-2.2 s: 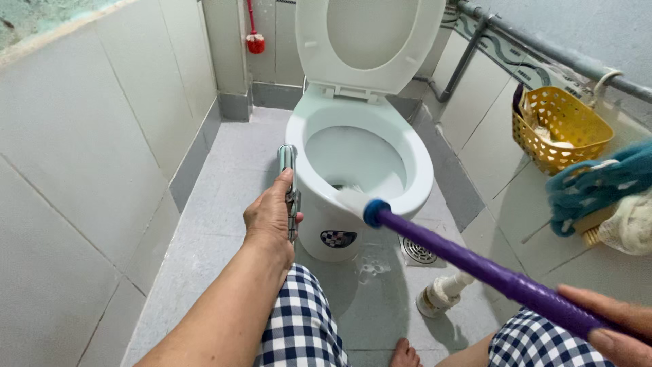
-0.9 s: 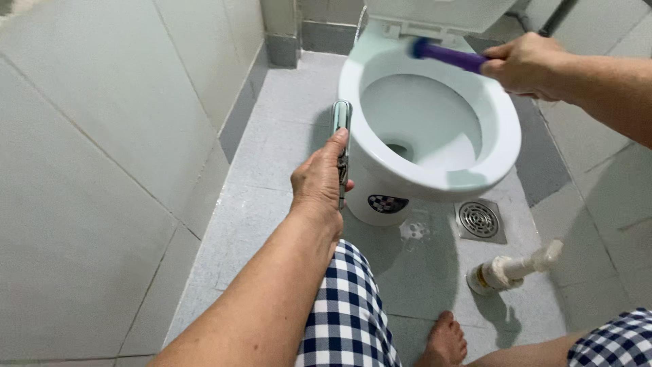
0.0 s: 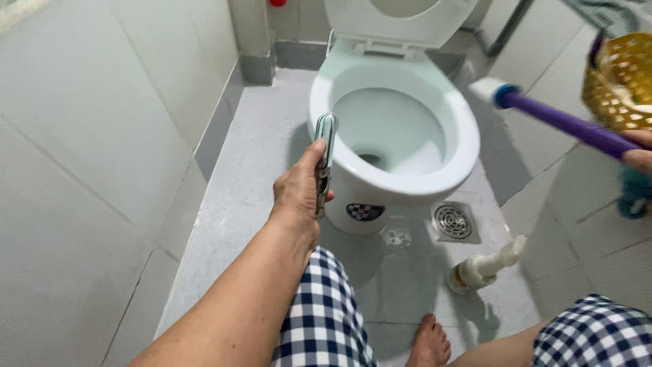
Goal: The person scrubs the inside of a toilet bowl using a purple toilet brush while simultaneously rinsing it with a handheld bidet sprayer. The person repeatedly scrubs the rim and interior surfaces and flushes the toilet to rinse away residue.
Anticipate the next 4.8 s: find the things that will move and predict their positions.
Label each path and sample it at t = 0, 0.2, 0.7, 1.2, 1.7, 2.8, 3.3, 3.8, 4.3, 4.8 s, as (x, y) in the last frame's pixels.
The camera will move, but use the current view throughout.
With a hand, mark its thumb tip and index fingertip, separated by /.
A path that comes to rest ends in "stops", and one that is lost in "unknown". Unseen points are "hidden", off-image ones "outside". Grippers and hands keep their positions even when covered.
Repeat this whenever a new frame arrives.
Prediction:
purple toilet brush: (565, 123) (565, 146) (508, 160) (509, 126) (401, 105) (414, 117) (400, 68) (405, 68) (490, 85) (483, 72)
chrome bidet sprayer: (324, 163) (327, 162) (325, 167) (323, 165) (308, 162) (311, 139) (321, 144) (322, 144) (321, 148) (317, 150)
left hand: (322, 142)/(329, 169) (323, 142)/(329, 170) (326, 145)/(331, 169) (322, 151)/(325, 171) (306, 142)/(315, 167) (314, 132)/(321, 133) (322, 136)/(324, 140) (325, 131)/(336, 144) (318, 134)/(326, 159) (315, 138)/(322, 161)
right hand: (607, 168)/(607, 154) (619, 168)/(617, 153) (587, 167)/(585, 154) (567, 124)/(563, 113) (458, 113)/(452, 102) (474, 133)/(471, 126) (428, 77)/(427, 67) (445, 78)/(443, 69) (531, 89)/(530, 82) (516, 78)/(514, 78)

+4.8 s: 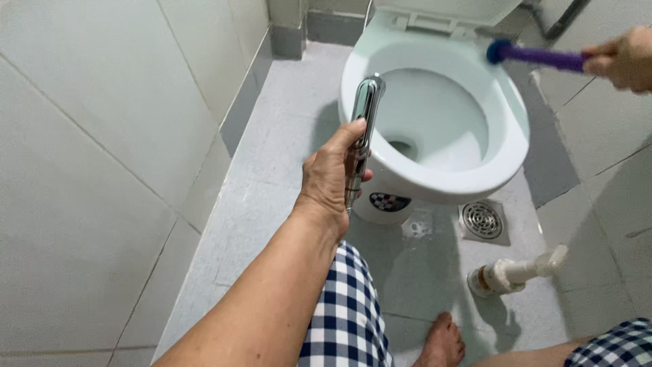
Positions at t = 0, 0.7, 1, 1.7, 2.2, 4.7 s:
purple toilet brush: (545, 57) (593, 126) (591, 189) (566, 215) (471, 184) (590, 220)
chrome bidet sprayer: (361, 138) (370, 152) (370, 157) (364, 160) (362, 156) (369, 158)
left hand: (360, 123)/(364, 150) (376, 133)/(373, 159) (378, 138)/(371, 164) (367, 135)/(367, 160) (361, 131)/(362, 155) (373, 136)/(375, 162)
right hand: (585, 68)/(582, 67) outside outside outside (559, 248)/(544, 228) outside

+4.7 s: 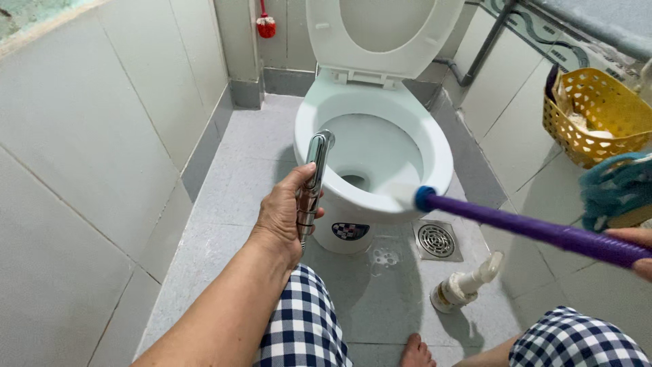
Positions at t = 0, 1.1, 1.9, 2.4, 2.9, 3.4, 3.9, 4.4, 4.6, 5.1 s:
purple toilet brush: (520, 224) (539, 235) (550, 227) (499, 242) (533, 217) (545, 197) (573, 231) (536, 242) (539, 259) (501, 238)
chrome bidet sprayer: (313, 183) (310, 184) (322, 184) (329, 183) (324, 190) (321, 183) (332, 190) (327, 187) (338, 189) (324, 185)
left hand: (312, 165)/(319, 186) (307, 160)/(314, 180) (326, 162)/(334, 183) (332, 166)/(334, 180) (336, 167)/(338, 178) (334, 168)/(337, 182) (339, 175)/(341, 187) (338, 171)/(341, 186) (344, 170)/(345, 186) (328, 164)/(331, 186)
right hand: (610, 254)/(604, 231) (608, 280)/(599, 252) (617, 289)/(615, 261) (600, 279)/(596, 256) (608, 262)/(598, 240) (609, 241)/(603, 223) (623, 272)/(612, 254) (621, 279)/(612, 264) (607, 288)/(600, 272) (563, 256)/(555, 246)

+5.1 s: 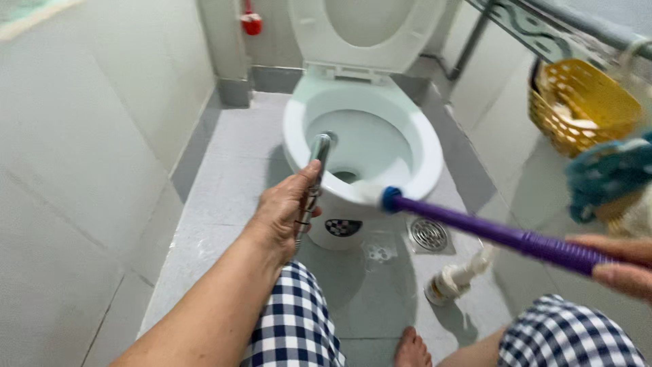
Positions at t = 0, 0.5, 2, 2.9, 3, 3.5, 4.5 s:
purple toilet brush: (489, 231) (363, 153) (349, 92) (393, 92) (391, 92) (360, 97) (504, 183)
chrome bidet sprayer: (314, 182) (298, 176) (286, 164) (293, 163) (293, 164) (291, 167) (303, 173)
left hand: (317, 162)/(321, 183) (300, 154)/(310, 175) (291, 149)/(304, 161) (293, 150)/(303, 163) (292, 150)/(301, 162) (290, 149)/(302, 161) (306, 156)/(312, 169)
right hand: (547, 248)/(540, 238) (424, 168)/(420, 162) (385, 104)/(387, 96) (421, 95)/(424, 92) (415, 94)/(419, 91) (386, 104)/(388, 98) (545, 200)/(545, 190)

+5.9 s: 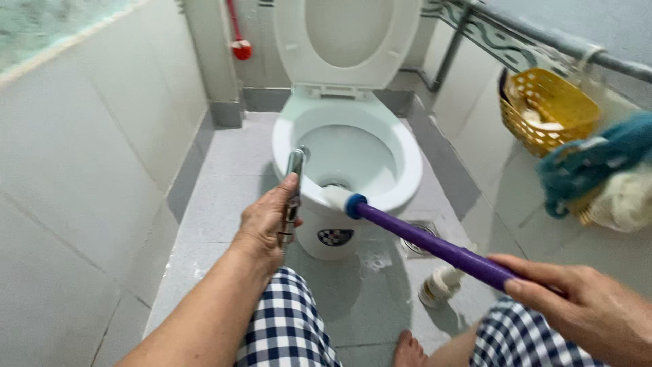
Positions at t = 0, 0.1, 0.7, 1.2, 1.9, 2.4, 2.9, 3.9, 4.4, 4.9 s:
purple toilet brush: (428, 242) (444, 220) (423, 237) (471, 228) (440, 247) (455, 220) (438, 230) (474, 218) (454, 227) (435, 243)
chrome bidet sprayer: (290, 195) (285, 192) (312, 196) (316, 200) (314, 202) (309, 196) (314, 196) (311, 198) (310, 194) (314, 198)
left hand: (293, 175)/(300, 189) (293, 174)/(300, 189) (322, 186)/(324, 197) (323, 186)/(325, 197) (322, 184)/(325, 195) (319, 185)/(323, 197) (321, 186)/(323, 199) (319, 184)/(322, 194) stops
right hand: (513, 272)/(505, 263) (522, 271)/(515, 262) (510, 277)/(505, 268) (530, 279)/(526, 266) (520, 285)/(512, 271) (531, 278)/(523, 267) (531, 281)/(522, 269) (543, 274)/(535, 257) (540, 277)/(532, 261) (528, 270)/(518, 260)

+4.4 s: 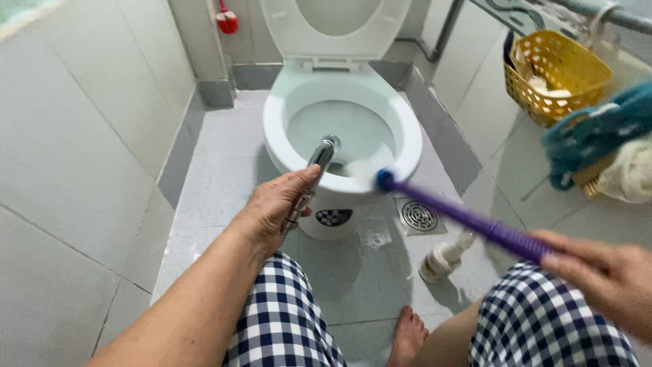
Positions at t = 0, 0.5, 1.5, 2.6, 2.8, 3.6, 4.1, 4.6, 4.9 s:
purple toilet brush: (461, 216) (441, 233) (451, 206) (454, 221) (467, 198) (438, 236) (458, 216) (460, 205) (453, 213)
chrome bidet sprayer: (311, 183) (315, 187) (307, 182) (313, 189) (308, 184) (313, 183) (307, 181) (297, 174) (297, 176)
left hand: (319, 171)/(322, 183) (318, 171)/(321, 184) (317, 170)/(323, 182) (317, 170)/(322, 183) (314, 169)/(320, 182) (317, 167)/(322, 180) (309, 164)/(314, 178) (300, 160)/(309, 176) (302, 161)/(309, 179)
right hand: (551, 268)/(542, 252) (538, 261)/(528, 251) (543, 259)/(535, 249) (530, 254)/(531, 263) (536, 253)/(536, 267) (530, 275)/(534, 271) (519, 268)/(525, 262) (532, 273)/(536, 277) (523, 280)/(530, 287)

